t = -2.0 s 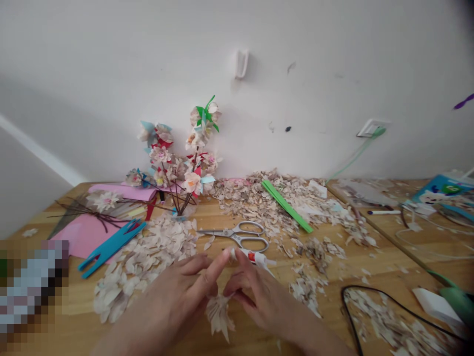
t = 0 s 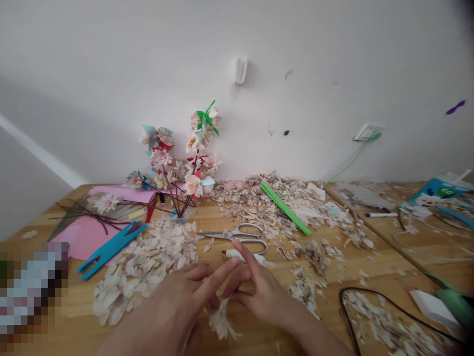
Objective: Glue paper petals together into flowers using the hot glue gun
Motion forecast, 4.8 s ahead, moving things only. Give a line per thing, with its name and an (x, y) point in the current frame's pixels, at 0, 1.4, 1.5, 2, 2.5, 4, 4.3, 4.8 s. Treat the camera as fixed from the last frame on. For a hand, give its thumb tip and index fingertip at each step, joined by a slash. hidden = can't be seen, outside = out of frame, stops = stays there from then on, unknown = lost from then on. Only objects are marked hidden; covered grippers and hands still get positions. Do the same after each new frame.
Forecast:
cream layered paper flower: (220, 317) (215, 300) (211, 302) (201, 319) stops
small cream paper petal: hidden hidden hidden hidden hidden hidden (188, 235) (204, 250)
left hand: (193, 322)/(235, 264) (182, 287)/(203, 230) (178, 262)/(183, 214) (165, 229)/(162, 223) (165, 231)/(162, 221) (187, 262)/(200, 251) (192, 243)/(188, 232) (203, 252)/(199, 235)
right hand: (228, 295)/(232, 239) (235, 285)/(227, 263) (231, 287)/(219, 262) (214, 313)/(205, 274) (244, 328)/(216, 267) (243, 274)/(239, 260) (243, 278)/(241, 254) (232, 256)/(233, 223)

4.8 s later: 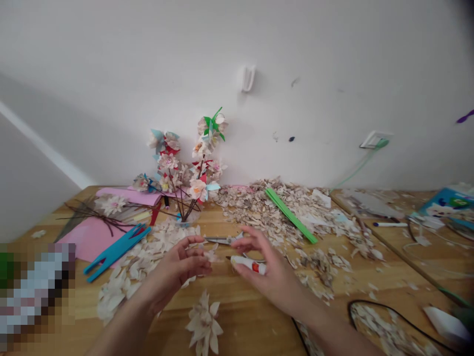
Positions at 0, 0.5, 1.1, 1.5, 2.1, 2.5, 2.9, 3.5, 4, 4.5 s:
white hot glue gun: (255, 267) (255, 267) (255, 267) (255, 267) (254, 268) (265, 273) (260, 275) stops
small cream paper petal: (210, 256) (218, 254) (219, 265) (213, 257) (206, 256) stops
left hand: (210, 258)/(205, 240) (214, 261)/(212, 237) (217, 264)/(212, 238) (210, 255)/(204, 232) (206, 255)/(198, 227) stops
right hand: (239, 264)/(240, 229) (220, 261)/(235, 243) (221, 256)/(236, 242) (254, 246)/(261, 235) (248, 282)/(244, 270) (249, 277)/(254, 282) (243, 281)/(252, 288) (243, 278)/(252, 287) (243, 278)/(256, 290) (243, 277)/(258, 290)

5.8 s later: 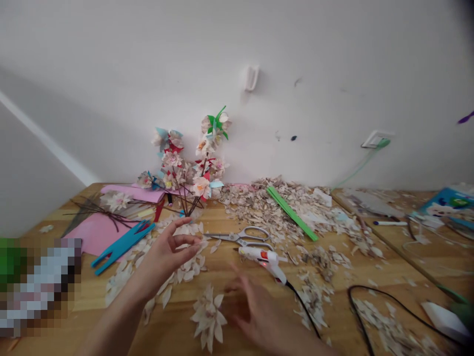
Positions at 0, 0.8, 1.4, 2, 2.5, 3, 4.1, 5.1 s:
cream layered paper flower: (209, 316) (234, 295) (233, 300) (238, 319) (244, 318) (241, 320) (249, 303) (244, 296)
left hand: (202, 241)/(193, 220) (193, 237)/(184, 215) (201, 245)/(196, 223) (212, 303)/(238, 271) (213, 310)/(254, 283) (204, 322)/(251, 288) (218, 284)/(226, 243) (216, 285)/(217, 234)
right hand: (239, 315)/(229, 265) (232, 292)/(248, 249) (233, 296)/(243, 256) (252, 308)/(235, 302) unknown

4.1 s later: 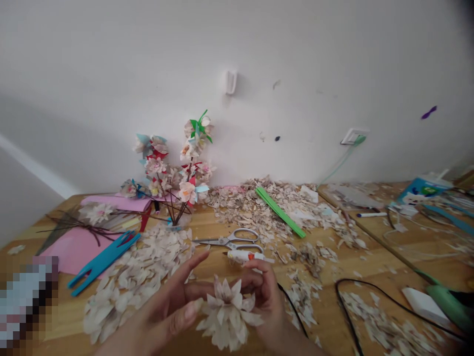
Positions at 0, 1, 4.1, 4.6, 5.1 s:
cream layered paper flower: (227, 313) (227, 305) (210, 303) (213, 306) (208, 314)
left hand: (194, 297)/(208, 251) (193, 298)/(199, 242) unknown
right hand: (238, 306)/(247, 269) (227, 297)/(245, 279) (223, 298)/(222, 285) (219, 295)/(229, 279) (217, 303)/(224, 288)

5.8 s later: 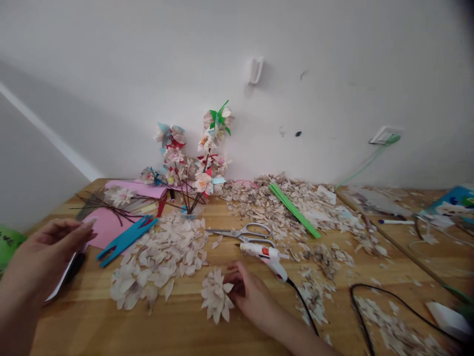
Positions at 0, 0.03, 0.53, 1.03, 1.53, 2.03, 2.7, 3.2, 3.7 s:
left hand: (97, 224)/(84, 226) (101, 227)/(89, 227) (113, 241)/(108, 237) unknown
right hand: (235, 297)/(224, 274) (236, 298)/(224, 273) (261, 316)/(236, 262) (227, 288)/(227, 292) (206, 278)/(210, 289) (221, 270)/(222, 282) (337, 219)/(340, 231) (329, 227)/(335, 241) (318, 221)/(318, 214)

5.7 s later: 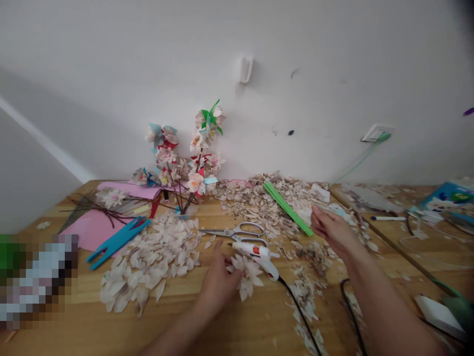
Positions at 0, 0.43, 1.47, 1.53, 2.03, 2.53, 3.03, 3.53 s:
cream layered paper flower: (247, 274) (198, 278) (200, 307) stops
left hand: (239, 269)/(221, 241) (188, 271)/(171, 243) (177, 289)/(182, 253) (172, 281)/(177, 250) (145, 247)/(139, 240) (150, 251)/(145, 242) (166, 243)/(162, 235) (169, 233)/(163, 226)

